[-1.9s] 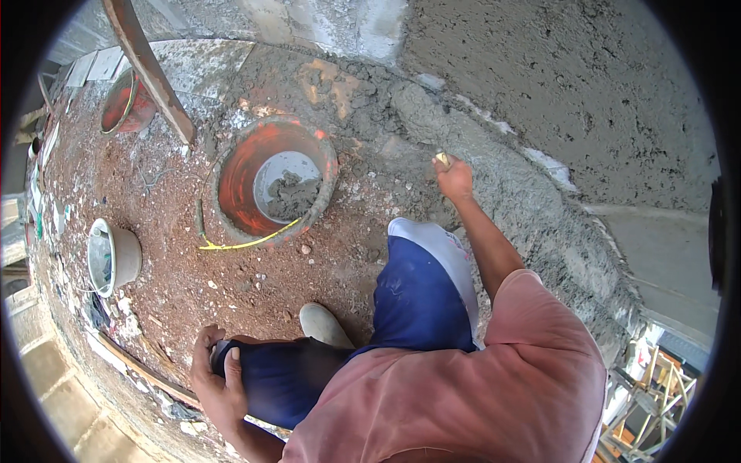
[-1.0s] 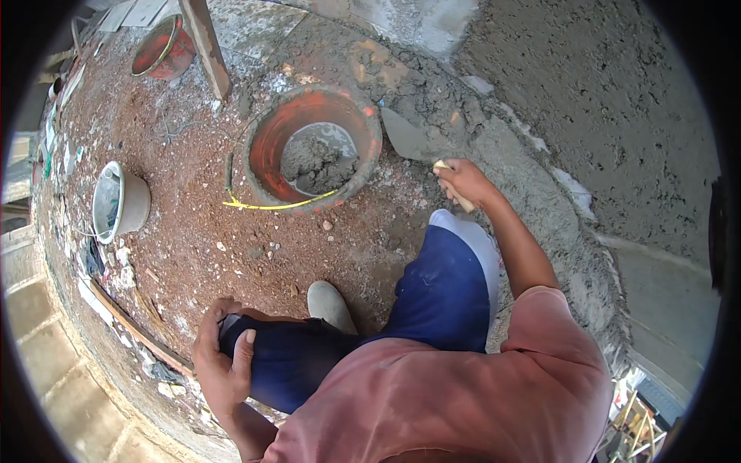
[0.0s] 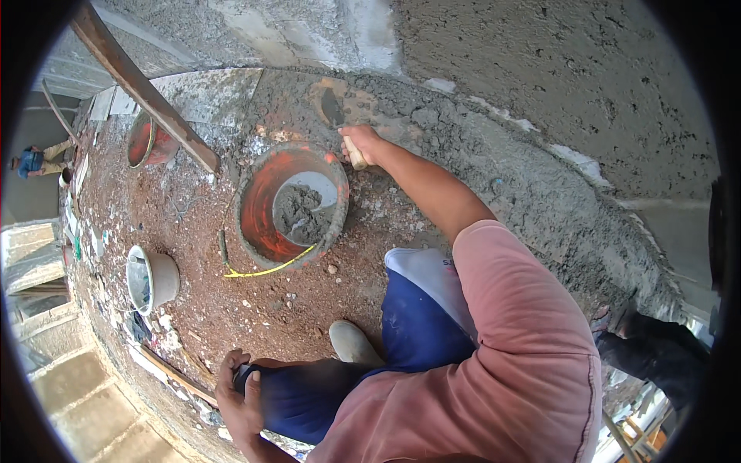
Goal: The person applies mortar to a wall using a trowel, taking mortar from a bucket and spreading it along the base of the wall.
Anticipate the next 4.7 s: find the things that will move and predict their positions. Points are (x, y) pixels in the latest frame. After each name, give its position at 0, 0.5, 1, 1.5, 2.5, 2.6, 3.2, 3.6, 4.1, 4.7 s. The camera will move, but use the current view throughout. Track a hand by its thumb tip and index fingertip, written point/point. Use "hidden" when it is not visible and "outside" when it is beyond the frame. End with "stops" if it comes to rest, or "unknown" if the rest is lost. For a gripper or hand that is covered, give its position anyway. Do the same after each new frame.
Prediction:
steel trowel with wooden handle: (342, 127) (438, 169) (424, 207) (470, 168) (371, 128) (381, 145) (461, 171) (465, 173) (489, 177) (456, 171)
right hand: (338, 127)/(341, 136) (440, 170)/(433, 177) (440, 217)/(444, 222) (470, 177)/(481, 184) (380, 145)/(393, 141) (380, 148)/(390, 155) (453, 173)/(449, 182) (464, 188)/(467, 194) (495, 185)/(507, 190) (464, 184)/(478, 176)

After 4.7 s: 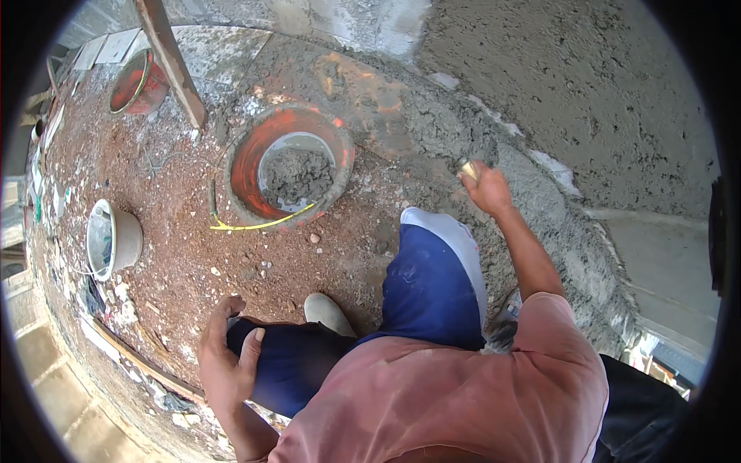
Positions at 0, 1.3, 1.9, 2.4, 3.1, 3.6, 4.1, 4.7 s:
steel trowel with wooden handle: (456, 159) (404, 166) (490, 207) (501, 160) (401, 114) (458, 206) (519, 204) (366, 132)
left hand: (258, 325)/(233, 298) (261, 331)/(250, 314) (264, 325)/(252, 306) (260, 326)/(245, 304) (334, 334)/(332, 294) (334, 313)/(329, 277) (373, 314)/(368, 272) (380, 355)/(374, 312)
right hand: (462, 171)/(474, 167) (420, 173)/(421, 181) (492, 212)/(499, 217) (501, 171)/(511, 169) (413, 118)/(418, 125) (473, 221)/(477, 224) (520, 213)/(526, 215) (401, 138)/(396, 117)

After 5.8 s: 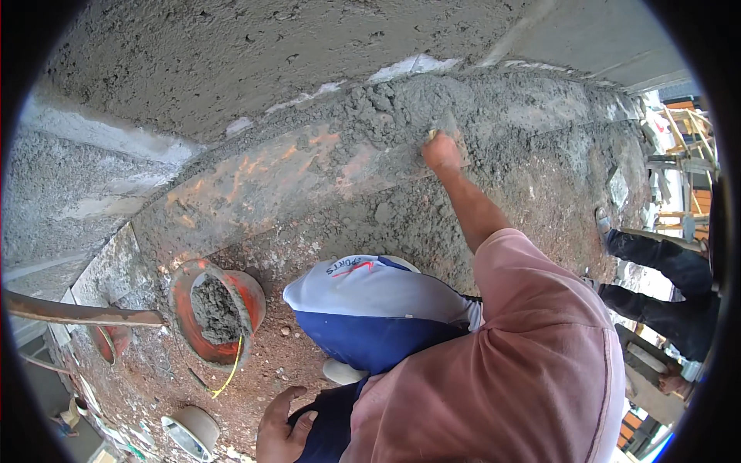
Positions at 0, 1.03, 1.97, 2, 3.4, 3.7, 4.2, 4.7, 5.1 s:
steel trowel with wooden handle: (427, 130) (374, 134) (213, 224) (233, 212) (412, 130) (406, 124) (250, 205) (214, 301) (367, 189)
left hand: (312, 411)/(302, 388) (304, 412)/(284, 389) (321, 425)/(298, 404) (322, 425)/(300, 403) (313, 399)/(297, 380) (316, 408)/(299, 391) (325, 411)/(306, 393) (326, 419)/(304, 401) (319, 424)/(302, 402)
right hand: (425, 136)/(434, 134) (379, 136)/(392, 145) (239, 227)/(236, 212) (249, 219)/(254, 208) (424, 137)/(429, 128) (413, 130)/(419, 116) (272, 207)/(253, 186) (218, 278)/(213, 273) (387, 211)/(392, 205)

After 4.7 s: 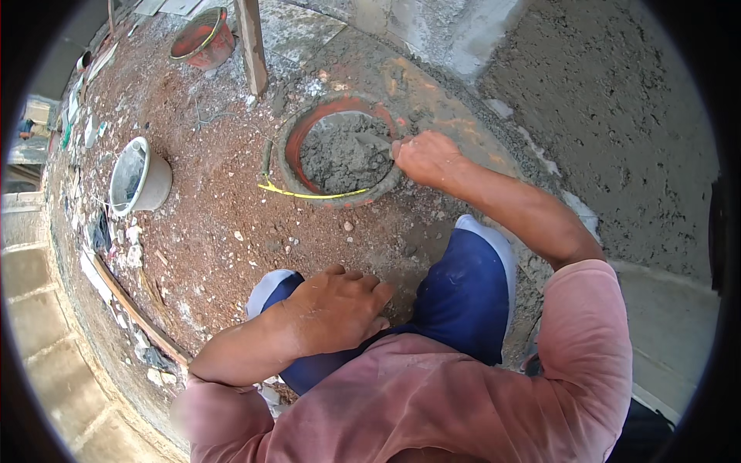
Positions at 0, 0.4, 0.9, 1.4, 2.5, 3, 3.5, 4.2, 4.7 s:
steel trowel with wooden handle: (383, 146) (503, 231) (543, 232) (534, 222) (515, 239) (543, 201) (490, 132) (556, 306) (560, 269)
left hand: (378, 321)/(381, 288) (366, 318)/(376, 286) (387, 300)/(390, 271) (376, 298)/(381, 271) (374, 301)/(369, 270) (380, 306)/(376, 272) (383, 298)/(379, 265) (365, 288)/(372, 269) (377, 275)/(376, 253)
right hand: (418, 144)/(414, 136) (500, 254)/(500, 255) (538, 242)/(540, 244) (536, 238)/(539, 239) (530, 251)/(530, 250) (546, 207)/(551, 204) (504, 152)/(508, 132) (551, 308)/(549, 316) (562, 273)/(562, 279)

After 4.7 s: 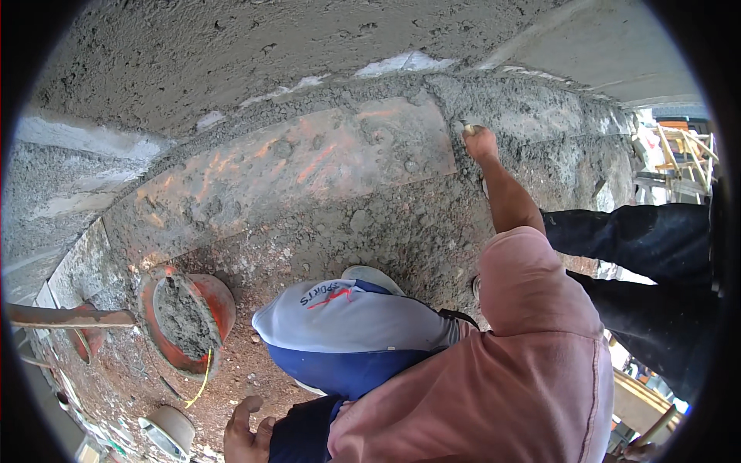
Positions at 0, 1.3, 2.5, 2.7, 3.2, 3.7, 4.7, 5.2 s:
steel trowel with wooden handle: (460, 122) (111, 314) (167, 332) (192, 339) (173, 338) (121, 311) (139, 249) (147, 351)
left hand: (266, 415)/(255, 396) (316, 450)/(298, 432) outside/(299, 462) outside/(298, 456) outside/(291, 451) outside/(292, 449) (190, 416)/(187, 404) (147, 378)/(156, 366)
right hand: (466, 124)/(473, 125) (113, 299)/(113, 292) (165, 323)/(161, 316) (181, 327)/(173, 322) (173, 328)/(174, 321) (111, 297)/(111, 289) (201, 268)/(187, 254) (180, 371)/(185, 356)

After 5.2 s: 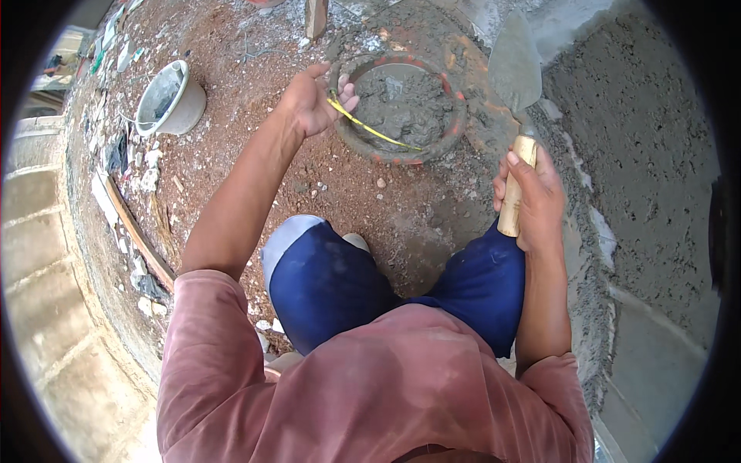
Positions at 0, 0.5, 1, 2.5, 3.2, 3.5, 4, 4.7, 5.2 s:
steel trowel with wooden handle: (519, 111) (540, 141) (519, 131) hidden hidden hidden hidden hidden hidden
orange mortar bucket with yellow-corded handle: (398, 108) (347, 141) (308, 164) stops
clear plastic scoop cup with red bottom: hidden hidden hidden (270, 384) (274, 389) (275, 390) (277, 392) (208, 240) (226, 200)
left hand: (330, 60)/(346, 72) (259, 64)/(288, 88) (203, 183)/(221, 182) (228, 329)/(232, 327) (290, 379)/(285, 374) (285, 377)/(282, 376) (278, 394)/(274, 393) (187, 269)/(193, 255) (200, 225)/(204, 217)
right hand: (511, 147)/(511, 149) (543, 171)/(530, 161) (526, 162)/(515, 155) (519, 231)/(515, 223) (473, 212)/(465, 202) (471, 215)/(463, 205) (467, 213)/(462, 206) (472, 222)/(471, 212) (471, 222)/(470, 214)

